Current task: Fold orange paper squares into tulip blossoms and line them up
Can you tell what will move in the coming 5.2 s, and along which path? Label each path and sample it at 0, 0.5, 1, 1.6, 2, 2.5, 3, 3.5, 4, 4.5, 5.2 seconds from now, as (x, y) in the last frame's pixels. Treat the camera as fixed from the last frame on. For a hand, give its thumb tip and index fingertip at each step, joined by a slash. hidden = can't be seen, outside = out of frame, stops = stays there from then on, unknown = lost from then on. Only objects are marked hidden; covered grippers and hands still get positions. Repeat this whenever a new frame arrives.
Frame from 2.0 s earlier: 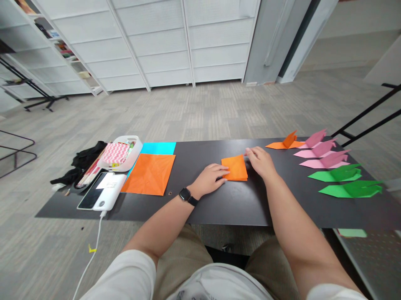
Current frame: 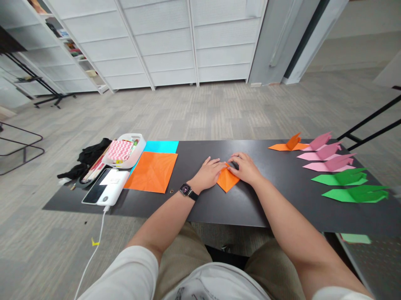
folded orange origami paper: (227, 178) (227, 178) (225, 177) (228, 178) (228, 178) (229, 178) (229, 174) (223, 166) (222, 166) (226, 170) (224, 170)
left hand: (218, 171)/(228, 168) (220, 173)/(225, 166) (207, 179)/(214, 173) (228, 182)/(228, 165) (228, 182)/(228, 165) (228, 181)/(229, 169) (225, 177)/(227, 168) (220, 170)/(222, 167) (218, 171)/(223, 167) (223, 176)/(228, 173) (223, 174)/(222, 170)
right hand: (229, 167)/(227, 163) (227, 168)/(224, 165) (227, 169)/(225, 165) (228, 170)/(226, 166) (229, 170)/(226, 165) (243, 181)/(240, 177) (246, 166)/(243, 163) (237, 164)/(229, 162) (234, 164)/(228, 159) (233, 166)/(231, 166) (229, 165)/(229, 165)

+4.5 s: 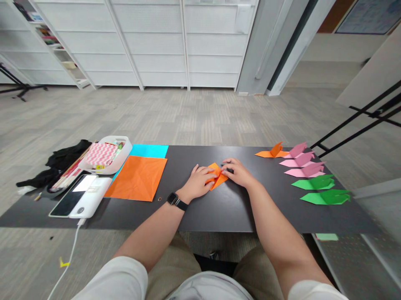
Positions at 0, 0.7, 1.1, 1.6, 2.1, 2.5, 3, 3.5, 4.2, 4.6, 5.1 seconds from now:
left hand: (213, 182)/(218, 179) (213, 181)/(213, 177) (214, 181)/(215, 175) (215, 182)/(217, 177) (209, 176)/(215, 173) (207, 174)/(214, 172) (214, 182)/(216, 173) (216, 189)/(216, 174) (206, 171)/(208, 163) (203, 174)/(207, 171) (205, 175)/(209, 173)
right hand: (223, 172)/(221, 172) (219, 171)/(218, 171) (219, 170)/(216, 169) (224, 166)/(222, 163) (218, 168)/(217, 169) (215, 177)/(215, 171) (218, 172)/(219, 165) (220, 170)/(225, 158) (221, 171)/(218, 169) (225, 168)/(220, 167) (221, 170)/(218, 169)

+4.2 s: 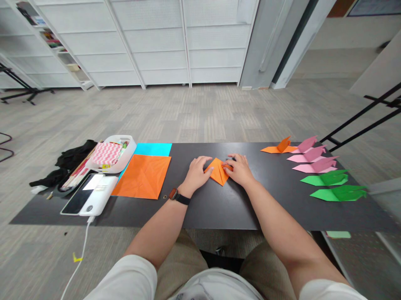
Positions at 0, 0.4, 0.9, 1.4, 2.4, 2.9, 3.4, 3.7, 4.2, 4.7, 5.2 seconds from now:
left hand: (211, 168)/(213, 160) (208, 172)/(212, 168) (210, 173)/(214, 171) (214, 180)/(215, 179) (210, 171)/(209, 169) (209, 169)/(210, 169) (213, 174)/(213, 168) (214, 181)/(213, 168) (216, 186)/(213, 168) (212, 172)/(212, 169) (214, 184)/(213, 169)
right hand: (226, 168)/(223, 166) (230, 165)/(225, 164) (226, 167)/(223, 166) (225, 169)/(222, 167) (221, 175)/(220, 174) (222, 174)/(215, 170) stops

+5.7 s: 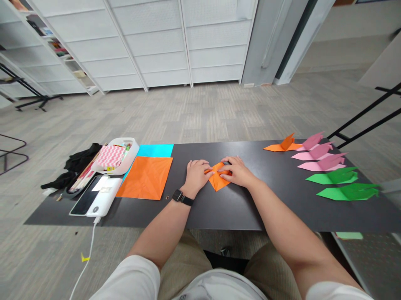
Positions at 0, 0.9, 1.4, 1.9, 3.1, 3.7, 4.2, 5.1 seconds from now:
right hand: (222, 176)/(218, 173) (222, 171)/(221, 166) (223, 171)/(222, 168) (223, 171)/(220, 170) (231, 172)/(223, 172) (227, 174)/(224, 173) (226, 168)/(223, 166) (226, 173)/(222, 169)

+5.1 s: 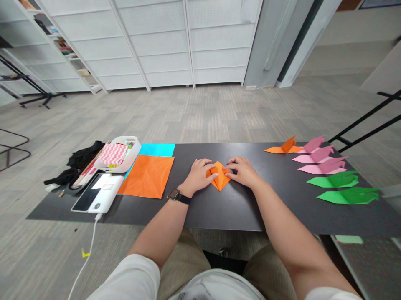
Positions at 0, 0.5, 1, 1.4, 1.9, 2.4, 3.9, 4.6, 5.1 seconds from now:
folded orange origami paper: (219, 176) (220, 172) (222, 173) (221, 173) (221, 172) (221, 173) (220, 186) (219, 193) (218, 192)
left hand: (216, 175)/(216, 168) (209, 172)/(210, 171) (216, 179)/(218, 177) (217, 179)/(218, 177) (216, 171)/(216, 172) (212, 165)/(214, 167) (209, 181)/(209, 178) (201, 195)/(206, 188) (205, 200)/(209, 194)
right hand: (227, 174)/(224, 170) (229, 170)/(226, 167) (230, 170)/(225, 167) (229, 170)/(225, 167) (228, 168)/(225, 166) (227, 169)/(220, 161) (225, 178)/(225, 177) (224, 181)/(219, 181) (218, 182)/(211, 167)

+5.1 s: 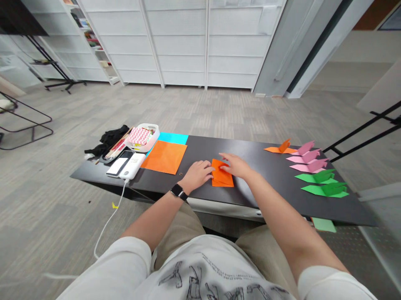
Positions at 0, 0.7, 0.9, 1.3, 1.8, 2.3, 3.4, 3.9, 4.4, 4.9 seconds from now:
folded orange origami paper: (222, 173) (223, 167) stops
left hand: (211, 177)/(215, 173) (219, 171)/(214, 165) (218, 171)/(213, 164) (218, 174)/(221, 172) (220, 182)/(224, 177) (220, 183)/(224, 177) (220, 183)/(223, 179) (219, 182)/(224, 178) (215, 179)/(220, 174) (211, 175)/(214, 171)
right hand: (223, 166)/(218, 154) (227, 184)/(223, 176) (226, 183)/(224, 174) (225, 182)/(224, 175) (225, 182)/(224, 174) (224, 182)/(223, 173) (245, 176)/(242, 171) (222, 180)/(220, 172) stops

